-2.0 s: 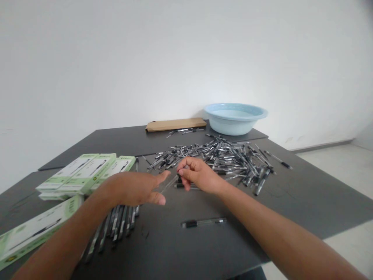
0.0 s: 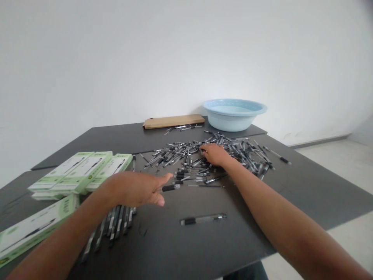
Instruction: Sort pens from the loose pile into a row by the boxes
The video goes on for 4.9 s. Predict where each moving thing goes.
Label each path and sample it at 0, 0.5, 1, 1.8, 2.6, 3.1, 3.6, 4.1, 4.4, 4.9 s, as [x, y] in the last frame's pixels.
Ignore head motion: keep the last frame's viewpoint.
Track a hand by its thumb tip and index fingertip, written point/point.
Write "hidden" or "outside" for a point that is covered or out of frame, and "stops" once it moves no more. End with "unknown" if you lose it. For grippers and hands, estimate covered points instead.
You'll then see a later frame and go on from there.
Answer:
clear pen barrel with black grip: [167, 188] [168, 189] [166, 189] [168, 190] [169, 193] [169, 192] [169, 193] [165, 188] [160, 182] [159, 181]
left hand: [161, 201]/[169, 173] [160, 202]/[169, 178] [159, 203]/[168, 180] [159, 205]/[167, 186] [159, 206]/[168, 191] [159, 205]/[167, 191] [159, 205]/[165, 195] [155, 198]/[160, 186] [153, 194]/[150, 196] [153, 194]/[150, 195]
right hand: [204, 152]/[201, 149] [201, 151]/[203, 150] [201, 150]/[202, 150] [203, 148]/[202, 150] [199, 156]/[198, 156] [195, 149]/[194, 150] [190, 155]/[188, 153] [201, 154]/[198, 156] [196, 173]/[194, 170] [191, 162]/[191, 163]

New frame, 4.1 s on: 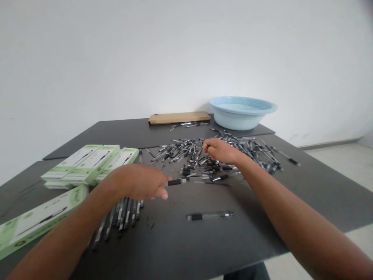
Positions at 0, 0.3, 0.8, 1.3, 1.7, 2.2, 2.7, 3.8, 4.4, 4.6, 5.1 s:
clear pen barrel with black grip: [173, 183] [168, 176] [167, 176] [170, 176] [171, 175] [171, 175] [170, 174] [167, 172] [168, 173] [166, 171] [163, 167]
thin black ink refill: hidden hidden hidden [206, 130] [212, 137] [198, 159] [199, 157] [202, 158] [200, 164] [197, 163] [194, 156]
left hand: [163, 192]/[167, 181] [162, 188]/[158, 190] [162, 188]/[158, 189] [161, 189]/[153, 194] [164, 188]/[156, 195] [165, 189]/[161, 192] [166, 187]/[154, 195] [163, 186]/[157, 190] [163, 187]/[160, 189] [162, 185]/[156, 189] [160, 182]/[149, 188]
right hand: [208, 151]/[205, 153] [203, 170]/[200, 167] [198, 159]/[198, 159] [207, 135]/[203, 132] [209, 144]/[206, 147] [202, 153]/[197, 157] [202, 153]/[198, 156] [199, 161]/[194, 160] [190, 173]/[182, 158] [193, 175]/[184, 160] [208, 156]/[207, 150]

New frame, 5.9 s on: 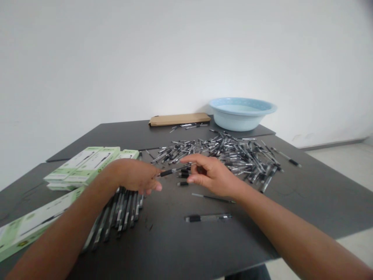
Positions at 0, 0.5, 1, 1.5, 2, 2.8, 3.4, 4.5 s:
clear pen cap with black clip: hidden hidden hidden hidden [202, 155] [200, 153] [191, 165] [186, 172]
right hand: [189, 175]/[183, 161] [197, 164]/[197, 163] [195, 165]/[196, 164] [196, 163]/[197, 164] [204, 156]/[201, 157] [198, 155]/[199, 151] [189, 167]/[191, 165] [185, 174]/[186, 173]

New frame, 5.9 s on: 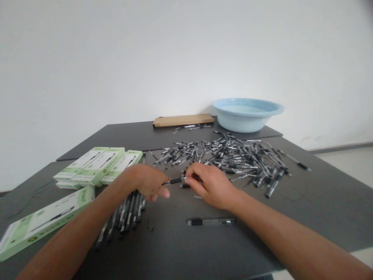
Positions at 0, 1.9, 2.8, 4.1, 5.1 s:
left hand: [168, 197]/[155, 203] [168, 197]/[158, 201] [165, 196]/[164, 197] [166, 197]/[165, 198] [166, 198]/[167, 195]
right hand: [187, 182]/[188, 181] [186, 185]/[187, 182] [186, 184]/[188, 183] [185, 189]/[185, 178] [187, 188]/[188, 187]

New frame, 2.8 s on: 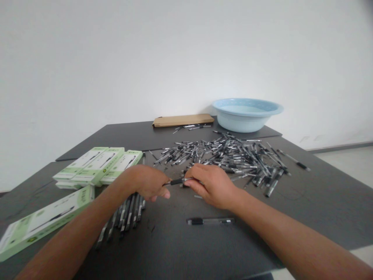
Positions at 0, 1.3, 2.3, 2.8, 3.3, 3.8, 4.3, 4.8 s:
clear pen barrel with black grip: [174, 182] [175, 184] [175, 184] [172, 181] [171, 180] [170, 176] stops
clear pen cap with black clip: [188, 180] [188, 181] [189, 183] [196, 164] [195, 164] [197, 165] [192, 167] [191, 169]
left hand: [166, 196]/[165, 197] [166, 197]/[165, 198] [166, 198]/[168, 195] [164, 193]/[160, 196] [163, 193]/[156, 199] [164, 190]/[157, 196] stops
right hand: [186, 184]/[188, 182] [185, 189]/[185, 178] [187, 188]/[188, 187] [197, 168]/[191, 164] [193, 165]/[191, 163] [196, 159]/[197, 161] [195, 163]/[198, 164] [193, 165]/[196, 166]

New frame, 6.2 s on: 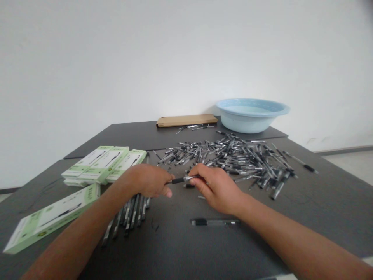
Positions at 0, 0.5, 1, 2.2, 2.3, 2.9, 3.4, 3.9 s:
clear pen barrel with black grip: [177, 180] [176, 181] [179, 182] [177, 183] [177, 184] [181, 187] [179, 186] [151, 206]
clear pen cap with black clip: [189, 178] [189, 180] [192, 180] [190, 180] [190, 181] [194, 185] hidden hidden
left hand: [170, 194]/[174, 183] [166, 194]/[172, 182] [169, 195]/[175, 186] [167, 195]/[175, 180] [168, 196]/[175, 182] [173, 201]/[178, 188] [178, 199]/[179, 173] [175, 200]/[176, 180]
right hand: [192, 181]/[191, 181] [191, 183]/[190, 183] [194, 185]/[192, 182] [191, 184]/[192, 186] [191, 186]/[192, 185] [187, 195]/[184, 186] [191, 183]/[187, 183] [172, 182]/[172, 180]

